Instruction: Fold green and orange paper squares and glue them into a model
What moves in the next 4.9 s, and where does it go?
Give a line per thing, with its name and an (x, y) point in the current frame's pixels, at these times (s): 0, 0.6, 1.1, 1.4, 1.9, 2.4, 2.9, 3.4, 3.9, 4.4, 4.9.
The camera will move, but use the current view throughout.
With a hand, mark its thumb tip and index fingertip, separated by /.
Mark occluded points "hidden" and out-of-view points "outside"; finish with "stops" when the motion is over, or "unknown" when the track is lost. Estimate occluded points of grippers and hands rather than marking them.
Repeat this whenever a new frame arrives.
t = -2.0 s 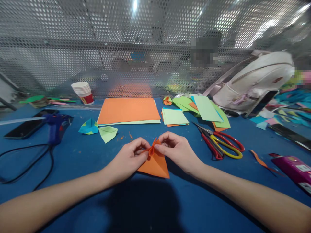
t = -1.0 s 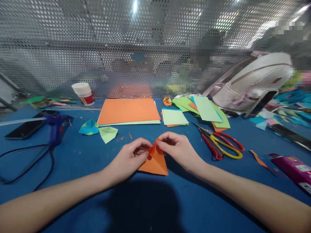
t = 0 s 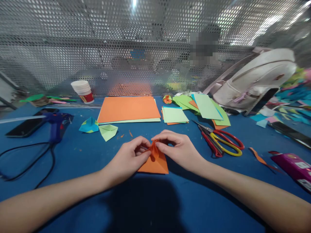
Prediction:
left hand: (152, 151)/(152, 152) (151, 152)/(151, 154) (151, 151)/(152, 154) (152, 152)/(153, 155) (147, 151)/(149, 155) (146, 147)/(147, 151) (148, 147)/(148, 149) (149, 148)/(149, 151) (147, 146)/(148, 149) (149, 149)/(149, 153) (150, 154)/(154, 158)
right hand: (157, 143)/(150, 143) (155, 147)/(157, 149) (153, 149)/(154, 148) (154, 146)/(154, 152) (152, 151)/(152, 153) (155, 148)/(151, 151) (155, 150)/(151, 150) (153, 152)/(152, 152) (155, 147)/(150, 150) (154, 153)/(154, 155) (157, 155)/(154, 157)

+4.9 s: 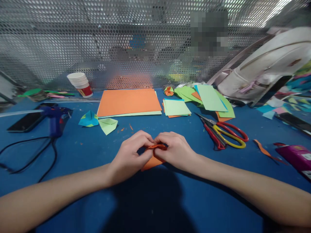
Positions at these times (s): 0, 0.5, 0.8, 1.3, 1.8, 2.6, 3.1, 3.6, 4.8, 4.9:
folded orange paper square: (153, 157) (152, 153) (150, 152) (151, 154) (151, 154) (151, 151) (152, 153) (151, 151) stops
left hand: (150, 147)/(154, 151) (148, 142)/(150, 147) (148, 139)/(148, 143) (149, 141)/(148, 145) (150, 145)/(151, 141) (146, 142)/(150, 141) (145, 145)/(150, 142) (146, 141)/(151, 140) (148, 142)/(149, 141) (149, 143)/(150, 141)
right hand: (158, 148)/(155, 150) (155, 144)/(154, 145) (155, 140)/(153, 144) (155, 142)/(152, 145) (156, 140)/(153, 142) (158, 140)/(150, 142) (158, 142)/(150, 144) (159, 143)/(151, 145) (155, 143)/(150, 145) (156, 143)/(151, 144)

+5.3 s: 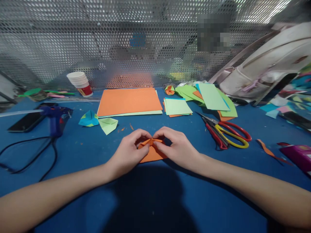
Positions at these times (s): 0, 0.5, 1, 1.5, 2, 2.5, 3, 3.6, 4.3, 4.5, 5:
folded orange paper square: (152, 151) (153, 151) (151, 152) (155, 149) (157, 151) (156, 152) (155, 153) (156, 153) (157, 155) stops
left hand: (148, 145)/(152, 141) (147, 147)/(152, 144) (150, 145)/(152, 143) (150, 144)/(153, 140) (156, 151)/(156, 143) (149, 148)/(152, 144) (151, 146)/(153, 145) (151, 146)/(153, 146) (154, 146)/(158, 149) stops
right hand: (158, 142)/(154, 143) (157, 142)/(154, 144) (158, 141)/(153, 142) (162, 140)/(154, 139) (162, 141)/(154, 143) (160, 143)/(154, 145) (160, 144)/(154, 147) (160, 144)/(153, 138) (161, 145)/(152, 138) (161, 145)/(152, 139) (161, 145)/(158, 152)

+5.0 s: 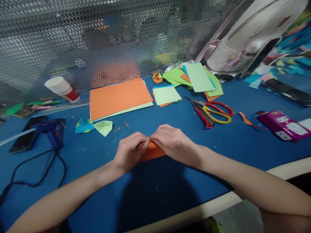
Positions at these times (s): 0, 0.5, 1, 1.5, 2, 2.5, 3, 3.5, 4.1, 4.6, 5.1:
folded orange paper square: (152, 150) (152, 149) (147, 138) (151, 141) (152, 141) (155, 143) (150, 145) (152, 137) (152, 142) stops
left hand: (148, 141)/(152, 145) (148, 140)/(151, 142) (142, 133)/(139, 135) (147, 137)/(144, 136) (147, 136)/(142, 141) (148, 140)/(146, 143) (143, 138)/(146, 141) (146, 137)/(150, 126) (144, 136)/(150, 136) (143, 142)/(150, 137) (146, 138)/(150, 140)
right hand: (154, 140)/(152, 145) (156, 138)/(152, 143) (151, 136)/(150, 123) (155, 136)/(147, 128) (154, 136)/(146, 130) (153, 137)/(149, 133) (152, 138)/(149, 136) (155, 129)/(153, 132) (154, 132)/(149, 136) (154, 134)/(150, 139) (153, 137)/(149, 140)

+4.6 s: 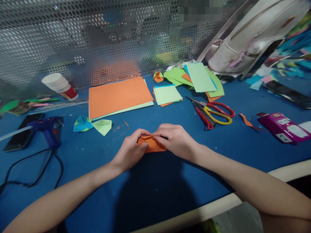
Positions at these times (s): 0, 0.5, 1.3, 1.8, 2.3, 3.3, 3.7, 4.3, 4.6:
folded orange paper square: (152, 144) (153, 145) (152, 146) (151, 151) (150, 152) (148, 151) (149, 153) (147, 138) (147, 136)
left hand: (143, 143)/(150, 137) (146, 138)/(151, 140) (145, 142)/(150, 138) (146, 142)/(146, 147) (144, 144)/(147, 141) (144, 143)/(144, 146) (144, 143)/(144, 147) (144, 133)/(139, 136) (145, 133)/(139, 133)
right hand: (155, 135)/(151, 139) (153, 137)/(150, 140) (153, 136)/(152, 139) (150, 141)/(151, 145) (150, 144)/(149, 146) (150, 140)/(150, 141) (152, 141)/(153, 146) (151, 134)/(149, 123) (150, 138)/(146, 131)

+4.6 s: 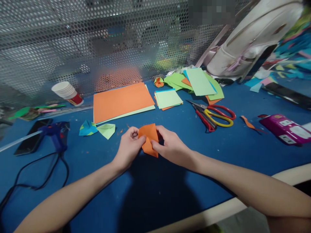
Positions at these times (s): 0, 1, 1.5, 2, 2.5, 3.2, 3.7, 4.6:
folded orange paper square: (149, 139) (151, 142) (152, 144) (151, 146) (151, 147) (151, 149) (150, 142) (153, 151)
left hand: (147, 136)/(142, 136) (146, 140)/(143, 139) (147, 141)/(143, 140) (149, 139)/(144, 140) (150, 139)/(144, 140) (149, 141)/(146, 142) (148, 139)/(144, 139) (151, 146)/(150, 147)
right hand: (152, 141)/(149, 134) (154, 136)/(154, 138) (153, 136)/(153, 139) (154, 140)/(148, 141) (156, 141)/(148, 141) (151, 142)/(150, 138) stops

